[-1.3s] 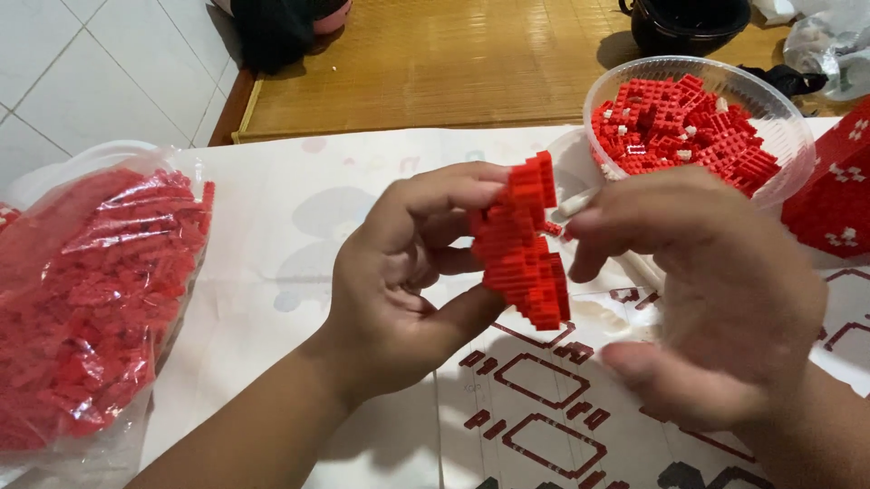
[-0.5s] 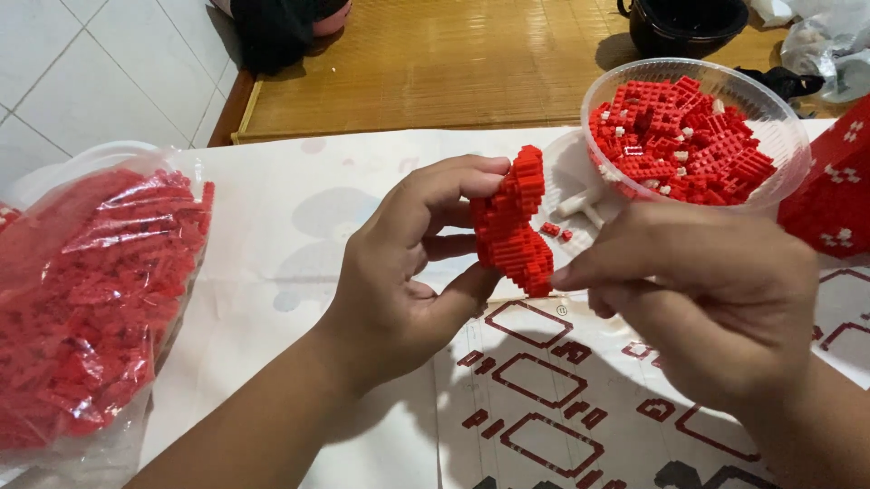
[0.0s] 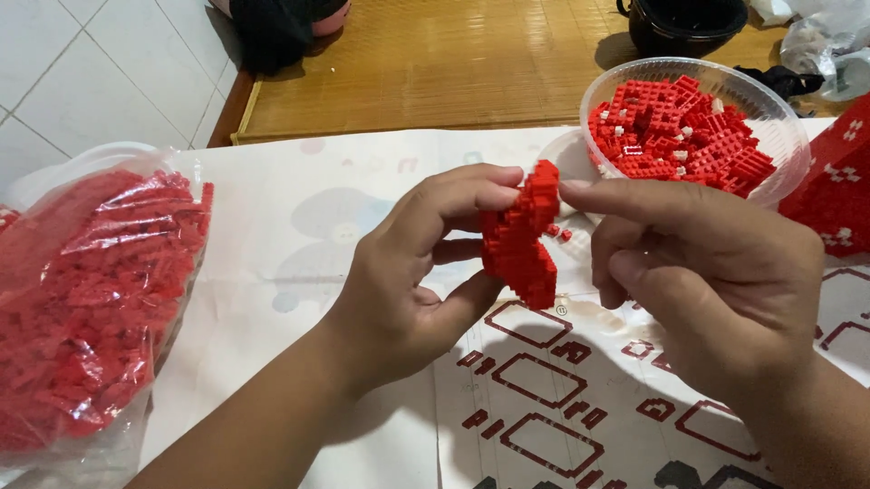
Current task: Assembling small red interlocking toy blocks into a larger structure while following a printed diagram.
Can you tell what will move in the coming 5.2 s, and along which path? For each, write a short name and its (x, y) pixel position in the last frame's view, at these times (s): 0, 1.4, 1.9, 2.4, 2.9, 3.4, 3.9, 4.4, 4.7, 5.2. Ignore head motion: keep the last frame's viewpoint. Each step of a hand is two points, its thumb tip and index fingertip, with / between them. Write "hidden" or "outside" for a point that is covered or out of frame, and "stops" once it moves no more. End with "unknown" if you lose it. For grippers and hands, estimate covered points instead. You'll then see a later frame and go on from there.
red block assembly: (523, 236) (491, 331) (494, 341) (493, 341) (523, 306) (530, 247) (537, 248) (538, 248) (537, 247) (536, 260)
left hand: (513, 275)/(507, 198) (420, 362)/(523, 293) (410, 363)/(530, 301) (419, 364)/(531, 299) (446, 324)/(528, 231) (455, 265)/(506, 184) (460, 274)/(509, 191) (465, 275)/(512, 194) (468, 274)/(511, 196) (457, 284)/(528, 188)
right hand: (634, 257)/(583, 184) (567, 354)/(561, 306) (565, 362)/(564, 318) (565, 363)/(564, 316) (579, 350)/(549, 237) (579, 287)/(543, 188) (580, 276)/(552, 189) (583, 278)/(550, 188) (581, 281)/(550, 189) (577, 284)/(550, 194)

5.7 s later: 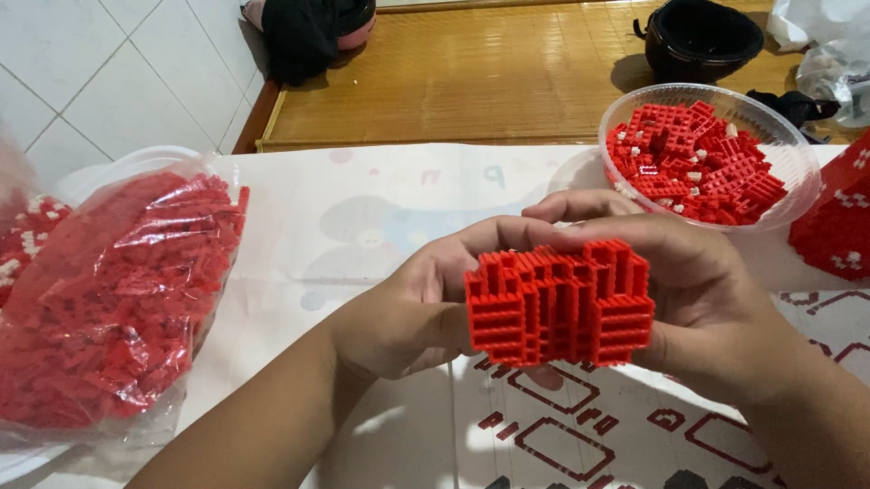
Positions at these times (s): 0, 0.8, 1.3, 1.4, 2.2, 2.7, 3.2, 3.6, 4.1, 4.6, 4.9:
red block assembly: (559, 304) (516, 290) (534, 308) (536, 309) (477, 256) (464, 243) (492, 277) (500, 305) (504, 312) stops
left hand: (487, 305)/(564, 250) (447, 273)/(509, 254) (450, 312)/(503, 264) (456, 310)/(501, 265) (416, 246)/(500, 221) (412, 245)/(484, 205) (438, 266)/(503, 237) (456, 281)/(516, 261) (465, 280)/(525, 270) (466, 281)/(534, 268) (466, 284)/(536, 268)
right hand: (594, 330)/(560, 236) (587, 343)/(550, 234) (576, 357)/(557, 245) (568, 352)/(560, 247) (616, 206)/(610, 198) (584, 264)/(572, 232) (568, 282)/(556, 188) (546, 358)/(536, 232) (538, 371)/(534, 237) (536, 372)/(532, 236) (534, 377)/(534, 233)

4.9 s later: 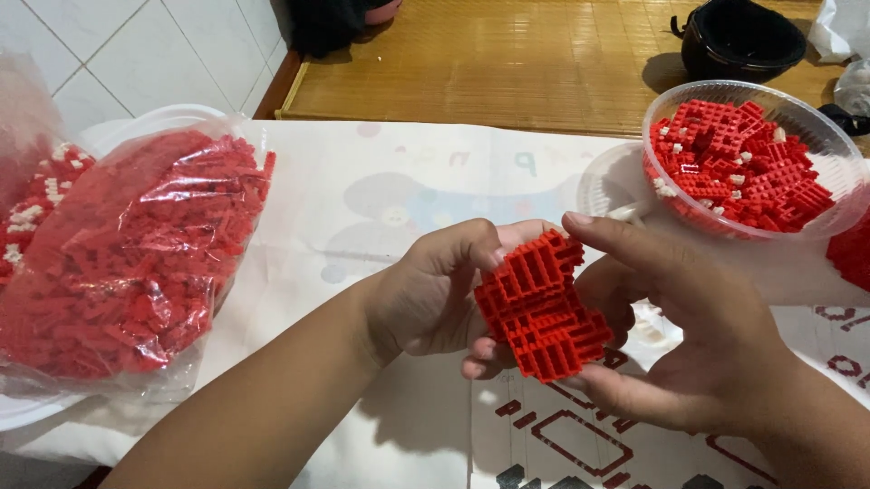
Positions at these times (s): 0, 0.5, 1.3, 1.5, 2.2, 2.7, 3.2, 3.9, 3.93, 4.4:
red block assembly: (542, 306) (542, 302) (570, 278) (568, 282) (570, 289) (567, 283) (568, 281) (558, 265) stops
left hand: (504, 270)/(575, 260) (500, 264)/(569, 258) (492, 244)/(565, 231) (484, 242)/(570, 232) (496, 269)/(574, 242) (517, 270)/(569, 236) (517, 265)/(570, 235) (505, 270)/(561, 223) (505, 269)/(560, 223) (521, 272)/(558, 211)
right hand: (564, 371)/(582, 222) (569, 363)/(584, 214) (578, 331)/(636, 196) (577, 334)/(634, 196) (583, 341)/(634, 200) (585, 334)/(631, 192) (589, 335)/(632, 191) (588, 334)/(656, 213) (588, 339)/(647, 220) (593, 295)/(629, 237)

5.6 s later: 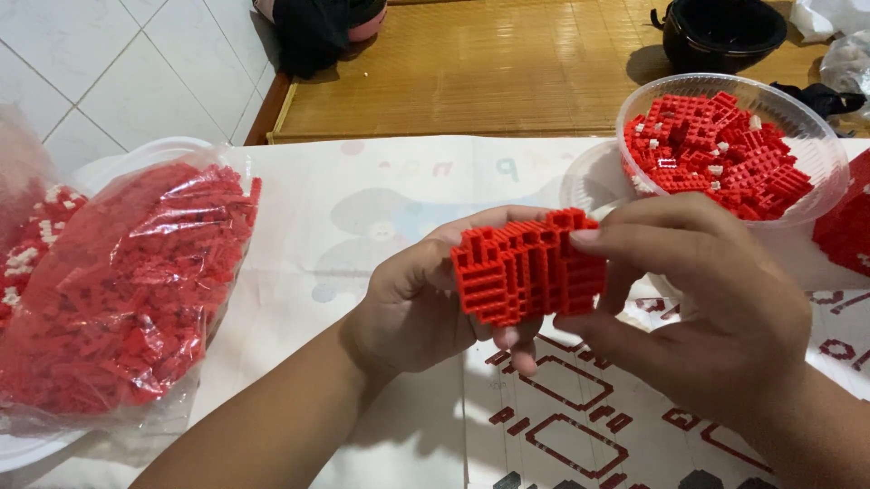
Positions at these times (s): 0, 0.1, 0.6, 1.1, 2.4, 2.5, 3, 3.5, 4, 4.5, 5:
red block assembly: (529, 268) (529, 257) (531, 251) (522, 241) (550, 299) (551, 303) (547, 293) (533, 309) (536, 312) (542, 267) (545, 233)
left hand: (472, 284)/(565, 230) (481, 272)/(563, 219) (487, 238)/(567, 196) (467, 228)/(544, 197) (500, 273)/(566, 232) (506, 276)/(572, 229) (511, 272)/(557, 218) (507, 271)/(555, 264) (509, 271)/(561, 260) (533, 290)/(514, 148) (536, 285)/(550, 200)
right hand: (561, 311)/(586, 232) (562, 289)/(590, 227) (553, 293)/(585, 232) (590, 287)/(593, 211) (577, 296)/(549, 253) (573, 296)/(546, 261) (600, 264)/(559, 231) (563, 321)/(517, 258) (594, 294)/(553, 283) (624, 249)/(569, 212) (588, 255)/(557, 220)

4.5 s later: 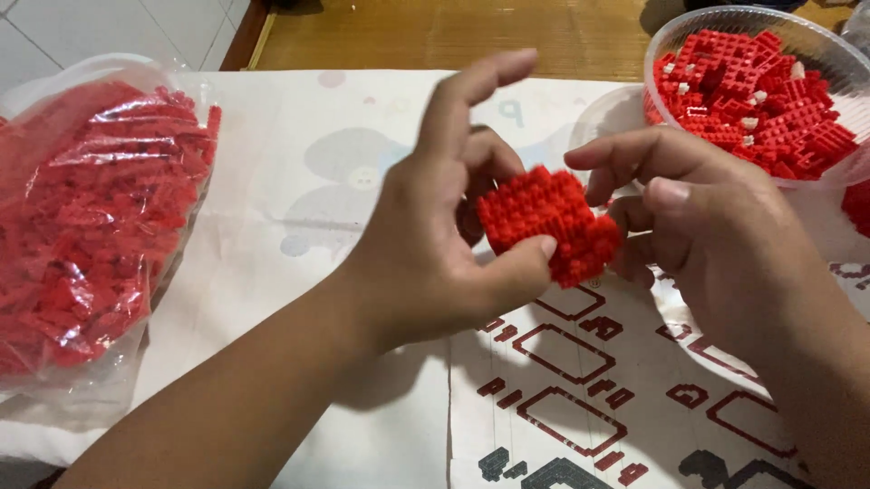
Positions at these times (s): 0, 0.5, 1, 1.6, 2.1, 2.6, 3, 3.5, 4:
red block assembly: (548, 224) (555, 183) (576, 207) (567, 181) (569, 167) (502, 135) (480, 133) (545, 188) (562, 227)
ridged red block section: hidden hidden hidden hidden hidden (573, 215) (525, 190) (467, 160) (467, 160)
left hand: (539, 249)/(528, 68) (541, 245)/(570, 138) (562, 251)/(569, 126) (542, 182)/(539, 154) (558, 201)/(549, 130) (513, 169)/(500, 98) (482, 146)/(477, 104) (540, 210)/(562, 153) (560, 229)/(577, 199)
right hand: (645, 207)/(581, 163) (602, 213)/(566, 171) (620, 179)/(590, 174) (608, 173)/(583, 165) (609, 191)/(591, 153) (572, 226)/(563, 196) (536, 238)/(530, 217) (670, 156)/(658, 152) (637, 220)/(638, 238)

